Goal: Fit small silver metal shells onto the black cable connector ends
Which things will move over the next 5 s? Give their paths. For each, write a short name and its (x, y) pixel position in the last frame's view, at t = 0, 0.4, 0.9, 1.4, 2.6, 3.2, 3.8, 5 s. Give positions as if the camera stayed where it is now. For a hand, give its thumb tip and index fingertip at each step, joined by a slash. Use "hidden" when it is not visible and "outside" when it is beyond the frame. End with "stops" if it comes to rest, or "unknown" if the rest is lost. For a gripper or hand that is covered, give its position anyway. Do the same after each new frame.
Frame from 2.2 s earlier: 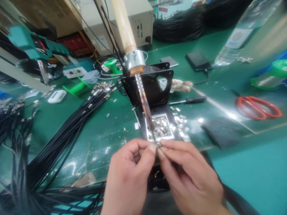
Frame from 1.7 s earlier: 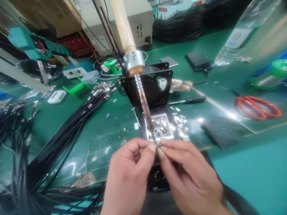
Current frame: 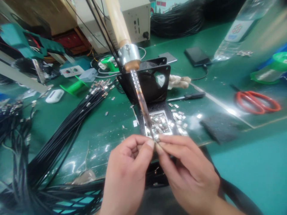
black cable with silver connector end: (155, 142) (155, 142) (155, 142) (163, 164) (161, 188) (162, 196) (161, 207) (165, 191)
left hand: (150, 139)/(153, 144) (150, 139)/(152, 145) (151, 139)/(152, 147) (158, 162)/(157, 180) (155, 187)/(155, 202) (159, 197)/(164, 206) (150, 183)/(157, 200) (158, 194)/(164, 197)
right hand: (162, 148)/(157, 147) (163, 149)/(157, 149) (163, 149)/(158, 149) (173, 162)/(173, 172) (170, 177)/(175, 198) (163, 189)/(175, 211) (166, 192)/(176, 209) (167, 186)/(180, 206)

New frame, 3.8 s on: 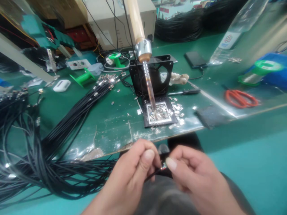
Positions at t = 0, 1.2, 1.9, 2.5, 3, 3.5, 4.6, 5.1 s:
black cable with silver connector end: (161, 168) (164, 159) (164, 158) (165, 155) (165, 158) (165, 162) (164, 146) (162, 137)
left hand: (153, 149)/(157, 166) (158, 162)/(163, 164) (159, 160)/(166, 162) (161, 155)/(163, 158) (165, 156)/(163, 162) (169, 161)/(164, 165) (165, 146)/(158, 154) (163, 136)/(155, 147)
right hand: (165, 156)/(172, 173) (167, 150)/(175, 170) (166, 149)/(174, 168) (166, 149)/(175, 166) (164, 157)/(174, 167) (163, 162)/(173, 168) unknown

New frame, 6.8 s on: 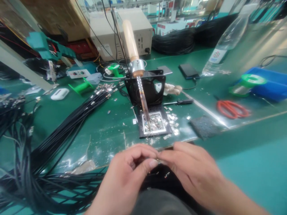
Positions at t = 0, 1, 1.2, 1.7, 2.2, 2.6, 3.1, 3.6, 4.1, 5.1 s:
black cable with silver connector end: (158, 160) (153, 158) (154, 160) (152, 165) (152, 159) (158, 165) (158, 161) (158, 162) (156, 162) (154, 155)
left hand: (157, 157)/(162, 162) (155, 157)/(156, 170) (155, 158)/(155, 174) (156, 159)/(155, 179) (152, 160)/(152, 176) (156, 163)/(157, 174) (158, 159)/(159, 163) (157, 159)/(156, 170) (155, 159)/(153, 170) (155, 153)/(147, 166)
right hand: (168, 156)/(158, 163) (155, 154)/(154, 164) (162, 153)/(160, 158) (163, 158)/(155, 165) (158, 150)/(159, 157) (159, 156)/(163, 171) (160, 156)/(165, 174) (159, 158)/(163, 174) (158, 159)/(161, 175) unknown

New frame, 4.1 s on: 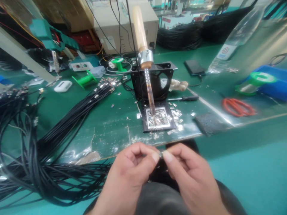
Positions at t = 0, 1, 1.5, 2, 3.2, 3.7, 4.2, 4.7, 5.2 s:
black cable with silver connector end: (161, 155) (159, 147) (157, 138) (157, 134) (156, 131) (156, 130) stops
left hand: (160, 152)/(158, 162) (160, 145)/(152, 158) (154, 135)/(148, 149) (155, 135)/(151, 141) (155, 130)/(151, 135) (155, 130)/(153, 134) stops

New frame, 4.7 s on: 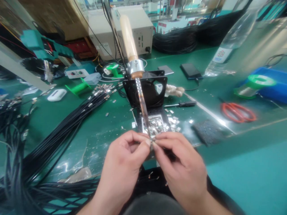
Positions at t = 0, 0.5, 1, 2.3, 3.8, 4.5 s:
black cable with silver connector end: (152, 142) (152, 140) (152, 140) (152, 140) (155, 162) (157, 178)
left hand: (151, 142)/(148, 146) (152, 141)/(149, 147) (151, 140)/(150, 146) (151, 141)/(150, 146) (154, 160)/(151, 168) (154, 176)/(152, 189)
right hand: (159, 144)/(154, 147) (155, 135)/(157, 141) (153, 135)/(157, 139) (155, 136)/(159, 141) (157, 155)/(161, 165) (160, 169)/(166, 183)

